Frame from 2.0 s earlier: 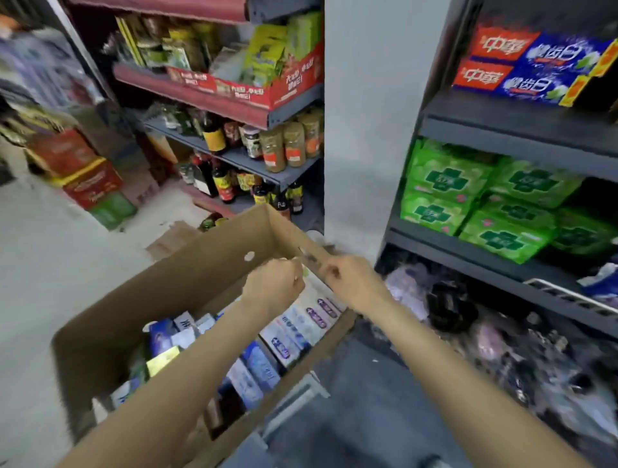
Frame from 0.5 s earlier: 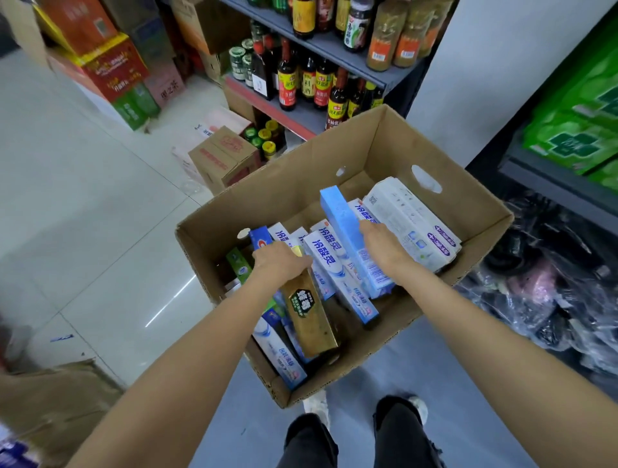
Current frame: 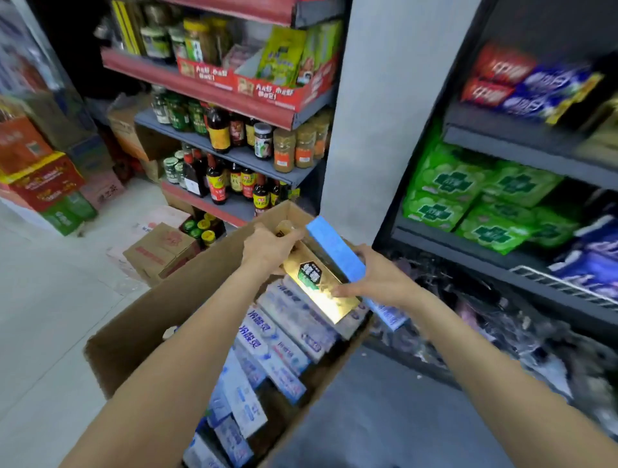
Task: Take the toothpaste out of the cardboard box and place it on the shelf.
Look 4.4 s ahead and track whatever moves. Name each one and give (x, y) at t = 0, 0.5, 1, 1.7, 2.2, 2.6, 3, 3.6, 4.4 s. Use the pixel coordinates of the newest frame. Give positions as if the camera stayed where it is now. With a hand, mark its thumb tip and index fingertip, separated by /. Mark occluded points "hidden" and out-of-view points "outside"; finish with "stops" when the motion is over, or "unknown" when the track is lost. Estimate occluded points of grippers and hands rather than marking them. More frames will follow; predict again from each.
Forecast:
gold toothpaste box: (318, 281) outside outside outside outside stops
blue Crest toothpaste box: (353, 270) outside outside outside outside outside outside outside hidden
left hand: (309, 226)/(281, 234) (615, 96)/(549, 109) outside outside outside outside outside outside (443, 276)/(432, 281)
right hand: (331, 290)/(342, 256) outside outside outside outside outside outside outside (466, 270)/(455, 274)

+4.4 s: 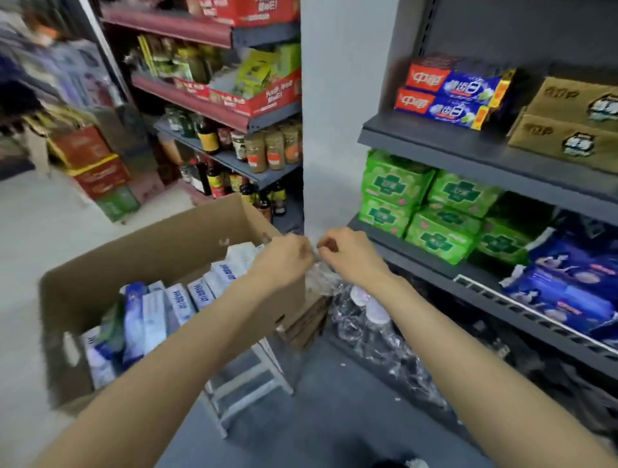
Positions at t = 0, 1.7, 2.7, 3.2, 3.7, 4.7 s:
green and blue Crest toothpaste box: (112, 328) (65, 300) (436, 199) outside outside outside
blue Crest toothpaste box: (134, 323) (113, 297) (526, 202) outside outside outside
left hand: (308, 251)/(305, 257) (106, 297)/(107, 301) (455, 173)/(459, 202) outside outside outside
right hand: (322, 246)/(319, 251) (140, 325)/(160, 314) (493, 213)/(496, 228) outside outside outside

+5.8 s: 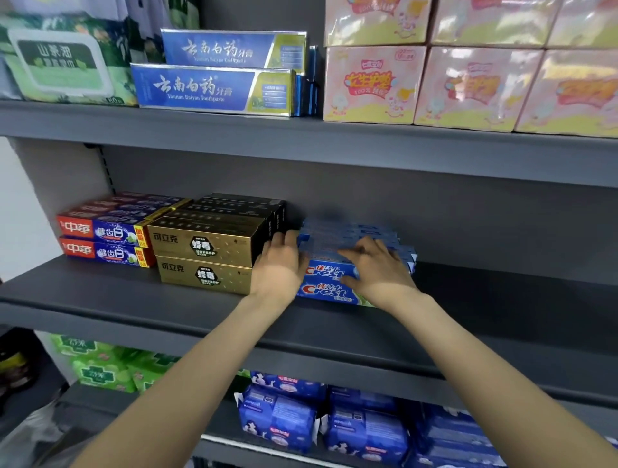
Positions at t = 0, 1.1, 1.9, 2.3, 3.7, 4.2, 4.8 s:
white toothpaste box with purple logo: hidden hidden outside outside (86, 436) (389, 310) (432, 267)
white toothpaste box with purple logo: hidden hidden outside outside (155, 441) (466, 325) (497, 266)
left hand: (300, 249)/(292, 229) outside outside outside (126, 396)/(158, 367) (414, 280)/(403, 284) (441, 239)/(420, 241)
right hand: (339, 273)/(335, 240) outside outside outside (151, 423)/(158, 416) (481, 302)/(457, 304) (497, 240)/(481, 246)

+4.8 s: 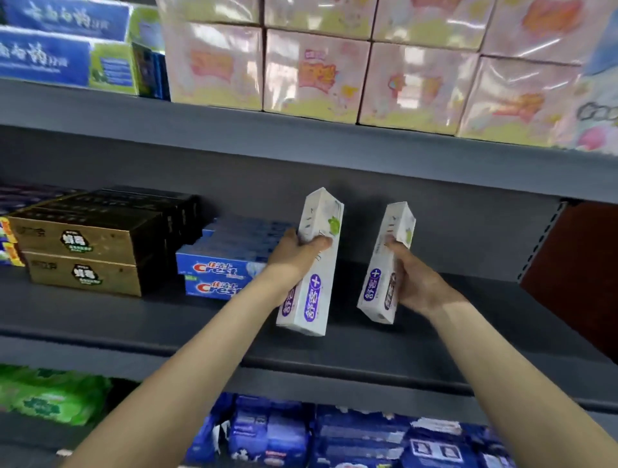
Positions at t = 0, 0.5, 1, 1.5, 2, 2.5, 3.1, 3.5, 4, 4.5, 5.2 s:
white toothpaste box with purple logo: (312, 262) (314, 255) (323, 250) (371, 248) (372, 268) (367, 263) (376, 263) (356, 258) stops
white toothpaste box with purple logo: (387, 262) (386, 232) (365, 230) (400, 249) (381, 244) (385, 244) hidden hidden hidden hidden hidden
left hand: (328, 235)/(312, 237) (331, 227)/(317, 227) (339, 222)/(321, 225) (391, 250)/(378, 226) (382, 269)/(387, 252) (373, 265)/(378, 241) (378, 248)/(378, 237) (307, 248)/(315, 245) outside outside outside
right hand: (386, 237)/(376, 243) (377, 242)/(380, 237) (366, 235)/(372, 226) (396, 247)/(405, 248) (424, 265)/(414, 257) (402, 261)/(398, 255) (398, 268)/(401, 241) (328, 267)/(320, 253) outside outside outside

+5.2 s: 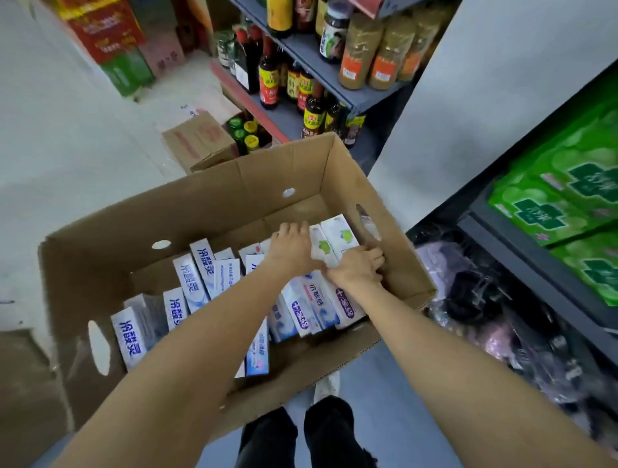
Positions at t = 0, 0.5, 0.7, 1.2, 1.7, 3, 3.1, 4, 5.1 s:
white toothpaste box with purple logo: (326, 265) (325, 286) (320, 267) (456, 230) outside outside outside outside outside
white toothpaste box with purple logo: (348, 259) (343, 257) (344, 256) (539, 236) hidden hidden hidden outside outside
left hand: (327, 262)/(303, 218) (309, 244)/(297, 233) (325, 232)/(316, 233) (598, 113)/(524, 147) unknown
right hand: (316, 267)/(362, 251) (333, 267)/(358, 248) (334, 256)/(359, 243) (550, 234)/(540, 229) unknown

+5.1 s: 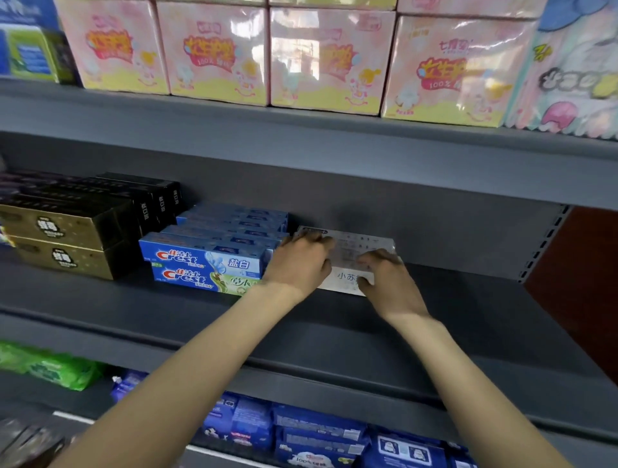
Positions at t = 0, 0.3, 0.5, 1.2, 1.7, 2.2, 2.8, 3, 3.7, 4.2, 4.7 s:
white toothpaste box with purple logo: hidden hidden hidden hidden hidden outside outside outside outside (15, 353) (263, 297)
white toothpaste box with purple logo: outside outside outside outside outside outside outside outside outside (80, 396) (334, 295)
left hand: (328, 252)/(332, 236) (215, 269)/(220, 266) (30, 348)/(43, 341) outside outside outside outside outside outside (3, 330)/(53, 297) (284, 285)/(296, 261)
right hand: (362, 276)/(356, 257) (258, 292)/(249, 282) (69, 364)/(64, 361) outside outside outside outside outside outside (30, 348)/(67, 339) (342, 252)/(345, 260)

